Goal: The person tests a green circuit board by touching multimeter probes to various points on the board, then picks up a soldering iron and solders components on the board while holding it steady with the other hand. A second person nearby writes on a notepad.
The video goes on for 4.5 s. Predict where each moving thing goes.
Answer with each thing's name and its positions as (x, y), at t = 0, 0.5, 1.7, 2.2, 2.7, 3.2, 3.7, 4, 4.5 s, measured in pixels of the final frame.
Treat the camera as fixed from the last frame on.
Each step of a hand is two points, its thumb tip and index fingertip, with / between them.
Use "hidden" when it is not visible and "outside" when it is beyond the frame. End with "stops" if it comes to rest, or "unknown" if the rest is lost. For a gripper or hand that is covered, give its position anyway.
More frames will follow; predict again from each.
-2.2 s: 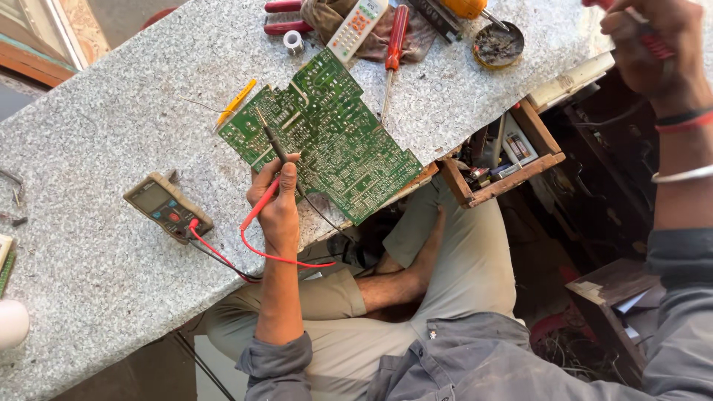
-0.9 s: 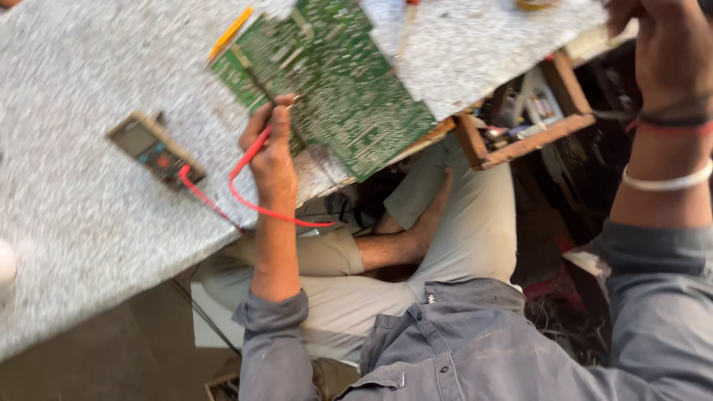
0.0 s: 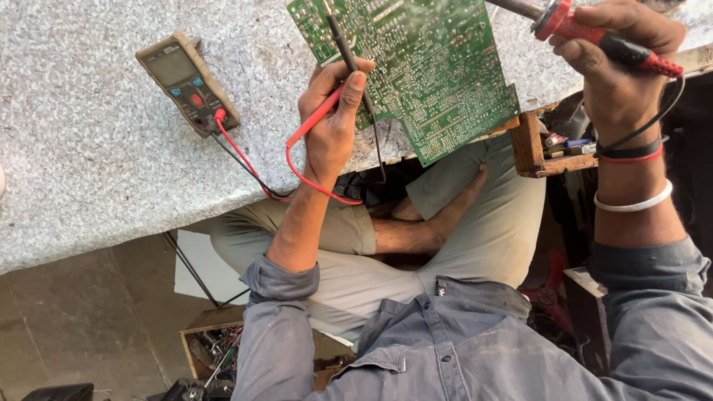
red and black soldering iron: (574, 25) (573, 28) (542, 51) (583, 11) (571, 22) (523, 35) stops
red multimeter probe: (316, 116) (319, 111) (318, 112) (329, 117) (326, 112) (331, 115) stops
black multimeter probe: (344, 50) (343, 50) (340, 50) (350, 54) (344, 50) (334, 62) (337, 59) (337, 59) (342, 56)
left hand: (361, 76)/(368, 66) (359, 76)/(366, 67) (361, 77)/(366, 69) (369, 81)/(374, 71) (362, 84)/(365, 75) (341, 83)/(336, 81) (340, 78)/(333, 78) (340, 77)/(334, 77) (341, 77)/(339, 73)
right hand: (567, 45)/(578, 23) (561, 50)/(574, 27) (546, 75)/(536, 62) (601, 24)/(596, 8) (617, 19)/(579, 20) (558, 39)/(535, 22) (551, 40)/(524, 24) stops

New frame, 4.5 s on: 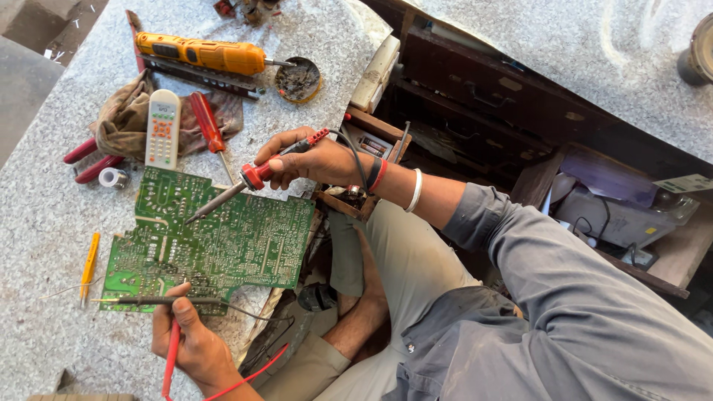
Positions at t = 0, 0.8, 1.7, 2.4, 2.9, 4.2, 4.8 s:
red and black soldering iron: (258, 174) (374, 69) (429, 40) (421, 51) (388, 62) (366, 101) (201, 207)
green circuit board: (204, 238) (193, 242) (171, 246) stops
red multimeter probe: (173, 348) (149, 326) (224, 347) stops
black multimeter probe: (154, 300) (174, 281) (222, 335) stops
left hand: (178, 299)/(185, 288) (171, 297)/(131, 295) (352, 119)/(336, 91) (305, 59)/(307, 58) (309, 56)/(309, 54) (186, 270)/(163, 266) (195, 263)/(112, 281)
right hand: (275, 162)/(258, 162) (397, 60)/(379, 61) (446, 37)/(440, 27) (425, 70)/(416, 58) (388, 76)/(375, 69) (390, 88)/(372, 91) (227, 211)/(208, 213)

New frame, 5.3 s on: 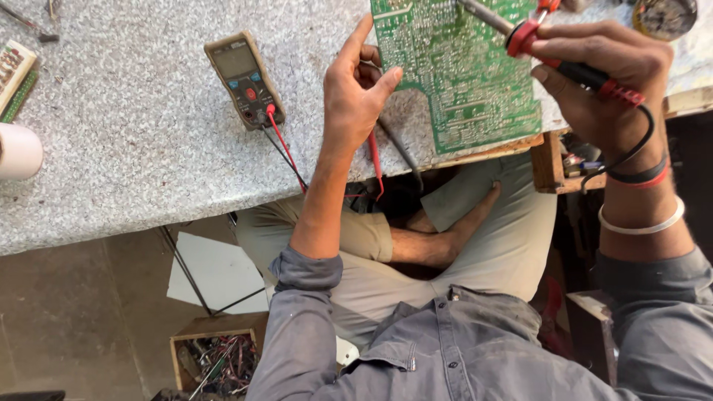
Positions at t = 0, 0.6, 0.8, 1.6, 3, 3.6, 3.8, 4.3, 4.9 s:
red and black soldering iron: (533, 45) (535, 67) (534, 68) (537, 66) (534, 73) (527, 72) (530, 68) (584, 71) (596, 48)
left hand: (400, 73)/(369, 16) (394, 77)/(370, 23) (396, 77)/(371, 22) (396, 80)/(372, 26) (401, 82)/(375, 26) (403, 83)/(376, 26) (404, 84)/(377, 28) (398, 86)/(374, 28) (398, 87)/(371, 27)
right hand: (537, 73)/(537, 53) (532, 95)/(537, 80) (533, 96)/(536, 77) (533, 93)/(540, 75) (531, 98)/(537, 79) (526, 101)/(534, 81) (525, 95)/(533, 76) (579, 94)/(597, 72) (588, 74)/(608, 57)

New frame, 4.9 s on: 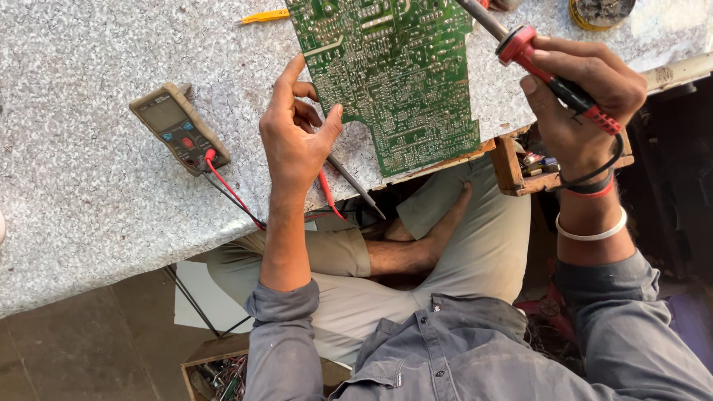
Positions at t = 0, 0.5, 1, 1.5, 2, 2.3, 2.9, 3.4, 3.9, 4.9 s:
red and black soldering iron: (524, 51) (506, 38) (511, 51) (508, 42) (504, 36) (511, 48) (508, 36) (506, 38) (507, 49) (512, 54)
right hand: (521, 78)/(536, 60) (511, 70)/(516, 54) (514, 76)/(519, 64) (510, 68)/(517, 58) (509, 65)/(512, 56) (512, 74)/(518, 63) (513, 68)/(518, 52) (506, 67)/(515, 48) (505, 75)/(514, 54) (513, 82)/(522, 65)

